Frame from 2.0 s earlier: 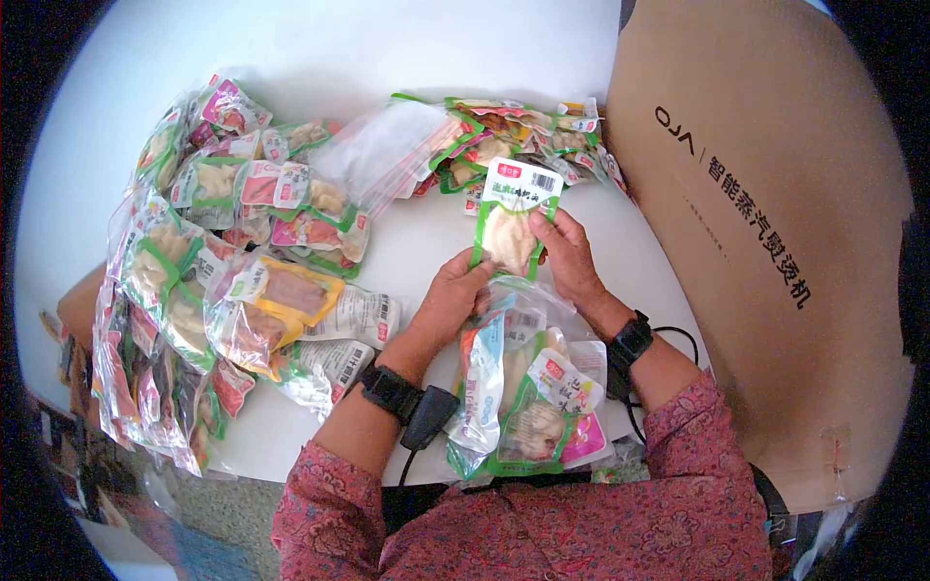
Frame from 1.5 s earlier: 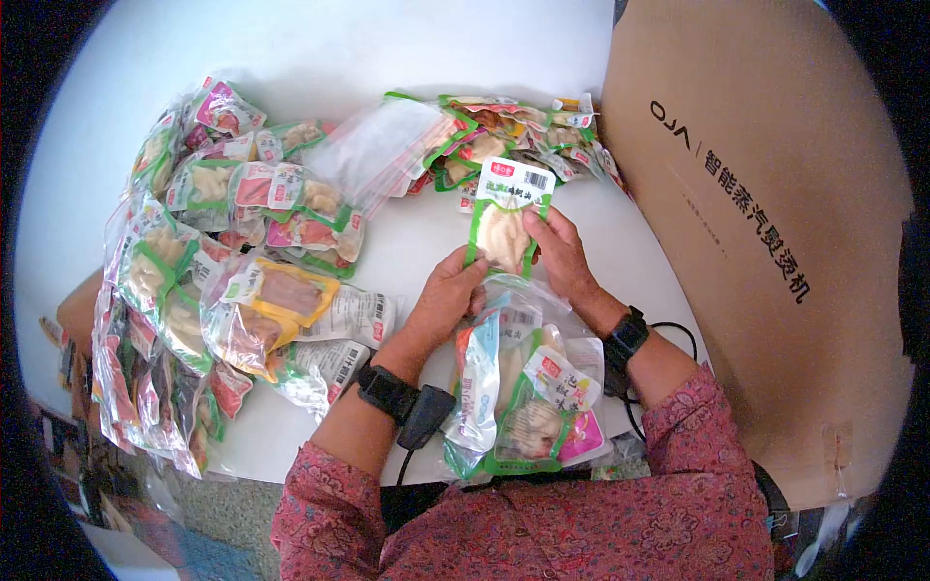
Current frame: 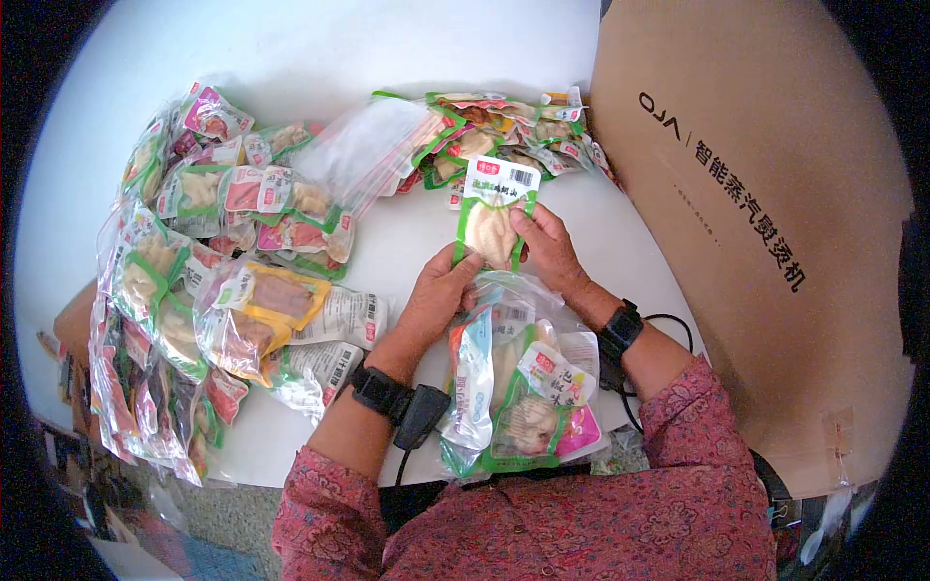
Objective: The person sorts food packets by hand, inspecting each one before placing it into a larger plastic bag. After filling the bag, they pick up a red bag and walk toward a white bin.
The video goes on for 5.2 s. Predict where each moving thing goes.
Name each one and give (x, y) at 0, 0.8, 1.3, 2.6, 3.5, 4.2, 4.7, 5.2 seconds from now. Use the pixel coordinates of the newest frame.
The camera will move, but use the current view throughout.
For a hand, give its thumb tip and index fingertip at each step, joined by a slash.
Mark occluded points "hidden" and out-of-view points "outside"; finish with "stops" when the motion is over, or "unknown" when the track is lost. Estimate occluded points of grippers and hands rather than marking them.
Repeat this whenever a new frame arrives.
green-edged packet of pale chicken: (494, 215) (493, 216) (492, 214) (471, 200) stops
left hand: (478, 258)/(486, 261) (477, 259)/(485, 253) (474, 258)/(486, 255) (459, 247)/(469, 242) (458, 248)/(468, 243) (459, 248)/(469, 244) (458, 252)/(465, 238) (456, 255)/(464, 242)
right hand: (516, 213)/(501, 212) (515, 213)/(501, 214) (513, 215)/(501, 213) (501, 232)/(498, 226) stops

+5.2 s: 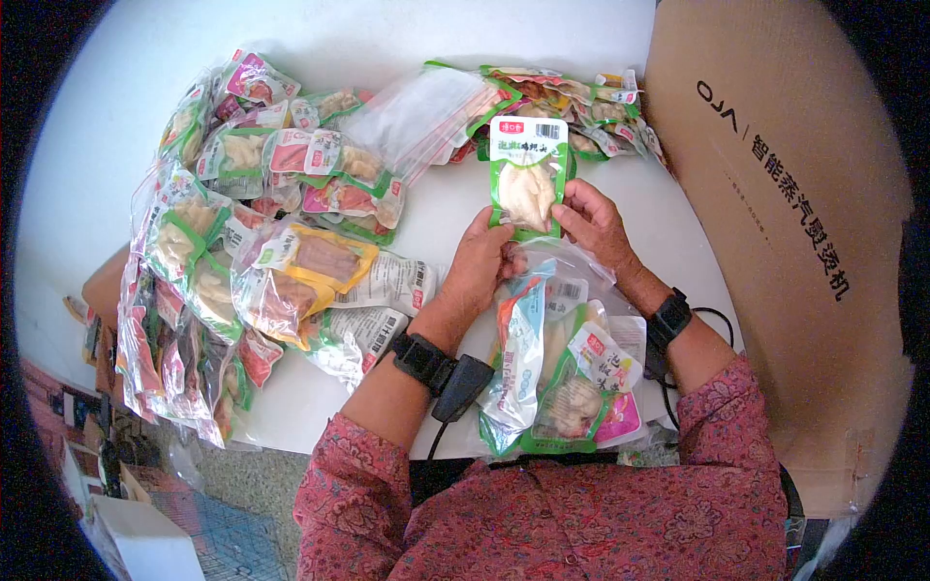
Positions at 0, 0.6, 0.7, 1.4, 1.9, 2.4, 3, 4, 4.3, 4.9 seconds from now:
green-edged packet of pale chicken: (526, 177) (527, 178) (527, 177) (566, 185) (582, 177) (572, 247) (598, 330) stops
small green-and-white snack packet: hidden hidden hidden (536, 164) (536, 164) (536, 164) (536, 164) (523, 171) (535, 186) (523, 185)
clear zip bag of snack packets: (558, 353) (558, 353) (558, 353) (558, 353) (568, 352) (574, 348) (578, 353) (567, 342) (568, 345) (567, 354)
left hand: (511, 227)/(519, 215) (511, 227)/(519, 215) (514, 228)/(520, 215) (539, 249)/(538, 199) (543, 246)/(542, 230) (543, 218)/(541, 215) (547, 212)/(545, 213) (522, 216)/(535, 214) (524, 217)/(537, 234) (531, 217)/(535, 208)
right hand: (555, 211)/(552, 203) (554, 212)/(553, 203) (553, 212)/(553, 204) (572, 188)/(550, 181) (598, 170)/(594, 159) (580, 211)/(558, 194) (601, 269)/(578, 270) (545, 202)/(547, 158) (532, 217)/(556, 184) (567, 160)/(561, 156)

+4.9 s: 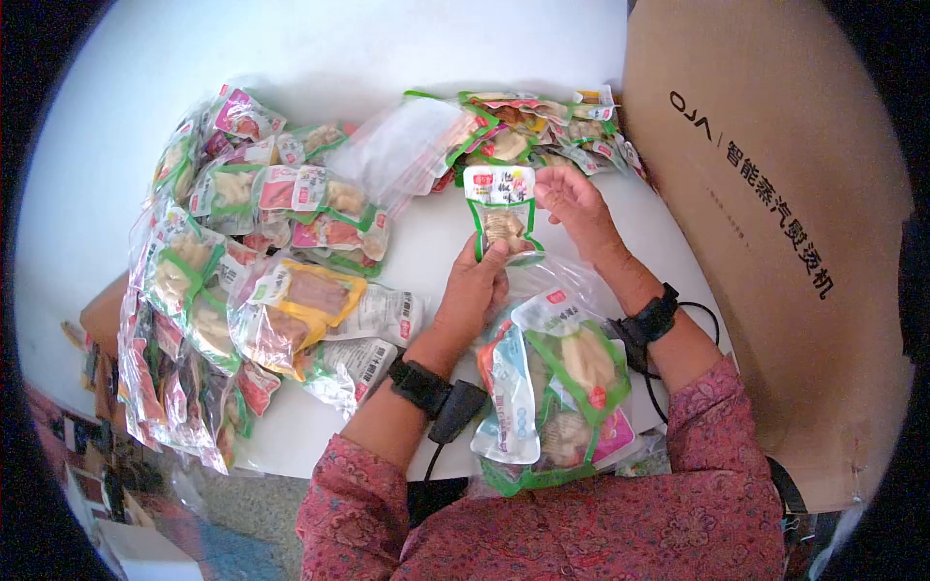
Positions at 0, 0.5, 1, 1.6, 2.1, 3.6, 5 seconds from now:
right hand: (541, 185)/(536, 181) (542, 191)/(533, 198) (544, 193)/(534, 202) (542, 195)/(533, 199) (539, 199)/(529, 201) (531, 204)/(526, 195) (531, 204)/(523, 216)

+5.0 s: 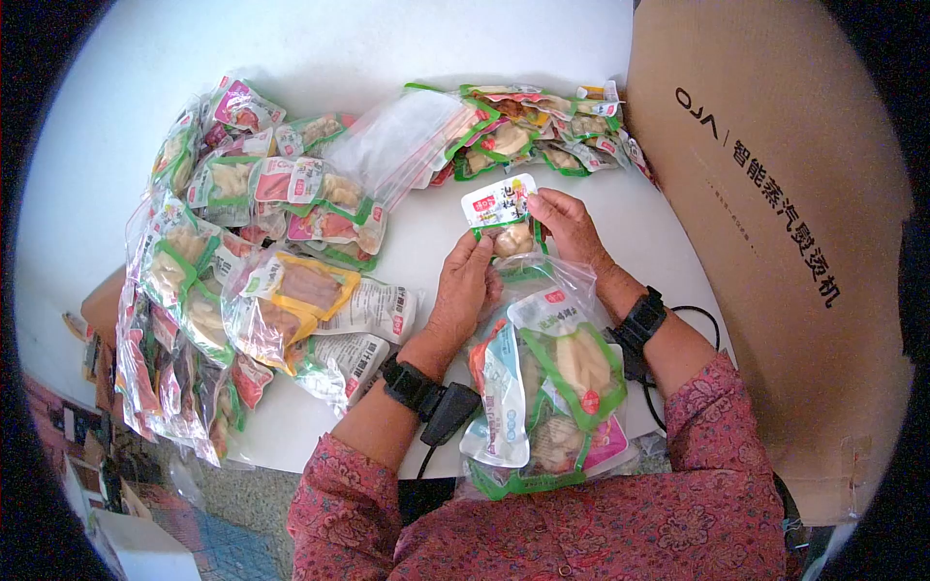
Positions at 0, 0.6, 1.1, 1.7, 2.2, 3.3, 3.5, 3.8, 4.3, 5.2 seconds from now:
small green-and-white snack packet: (506, 221) (505, 221) (506, 221) (503, 229) (533, 201) (520, 336) (516, 369) (521, 388) (517, 369) (528, 352)
clear zip bag of snack packets: (548, 375) (548, 375) (548, 375) (546, 375) (551, 379) (549, 378) (536, 381) (527, 386) (521, 370) (532, 369)
left hand: (491, 240)/(505, 237) (489, 239)/(505, 235) (490, 239)/(506, 238) (497, 244)/(503, 236) (514, 251)/(514, 244) (525, 234)/(517, 230) (522, 235)/(514, 233) (523, 245)/(518, 244) (500, 222)/(500, 229) (497, 243)/(501, 252)

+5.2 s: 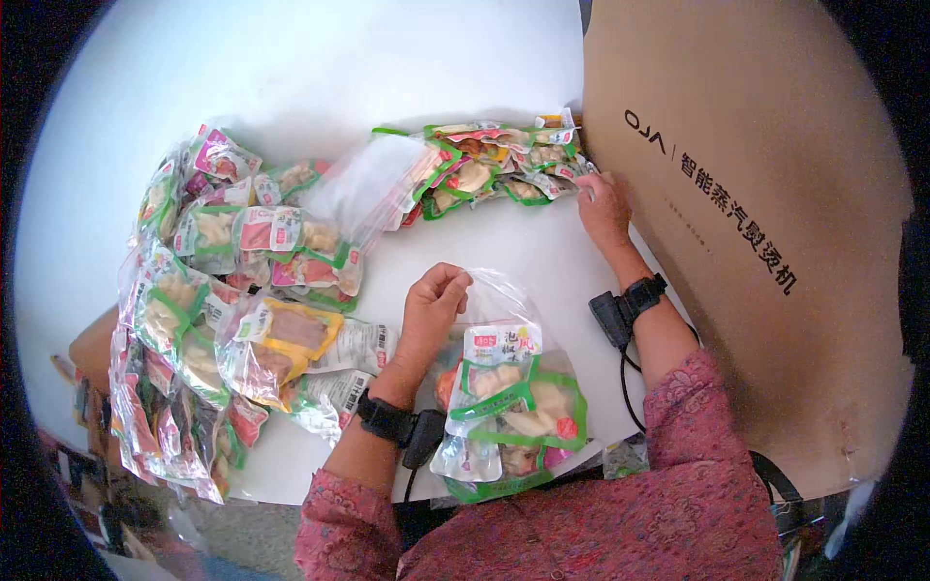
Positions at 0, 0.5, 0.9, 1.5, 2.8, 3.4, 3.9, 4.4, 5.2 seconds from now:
magenta-and-white snack packet: (580, 171) (587, 176) (503, 227) (462, 221) (436, 240) (434, 248) stops
left hand: (465, 277)/(470, 285) (446, 265)/(463, 271) (469, 289)/(438, 247) (439, 264)/(461, 267) (453, 272)/(455, 265) (449, 270)/(450, 273) (428, 265)/(443, 265) stops
right hand: (581, 192)/(580, 185) (590, 196)/(594, 197) (533, 181)/(518, 188) (498, 205)/(498, 188) (469, 270)/(462, 251) (474, 267)/(465, 259) stops

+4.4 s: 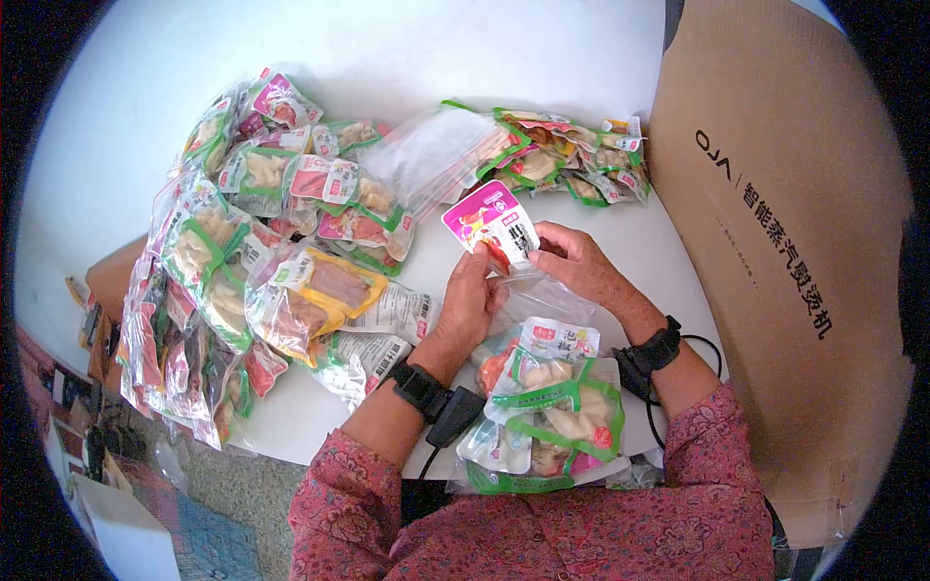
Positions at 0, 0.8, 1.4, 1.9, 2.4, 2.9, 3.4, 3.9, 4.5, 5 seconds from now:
magenta-and-white snack packet: (494, 228) (495, 229) (496, 227) (494, 228) (529, 232) (546, 227) (518, 371) (517, 404) (523, 378) (523, 378)
left hand: (478, 245)/(497, 250) (480, 245)/(499, 249) (492, 247)/(504, 248) (511, 260)/(507, 250) (534, 265)/(525, 240) (542, 261)/(545, 255) (540, 250)/(540, 248) (541, 248)/(538, 251) (535, 271)/(534, 276) (540, 279)/(539, 285)
right hand: (533, 258)/(529, 248) (534, 259)/(530, 250) (535, 259)/(528, 248) (533, 260)/(530, 252) (551, 226)/(551, 221) (571, 213)/(564, 186) (544, 335)/(532, 323) (546, 356)/(533, 360) (575, 212)/(566, 211) (545, 168)/(540, 163)

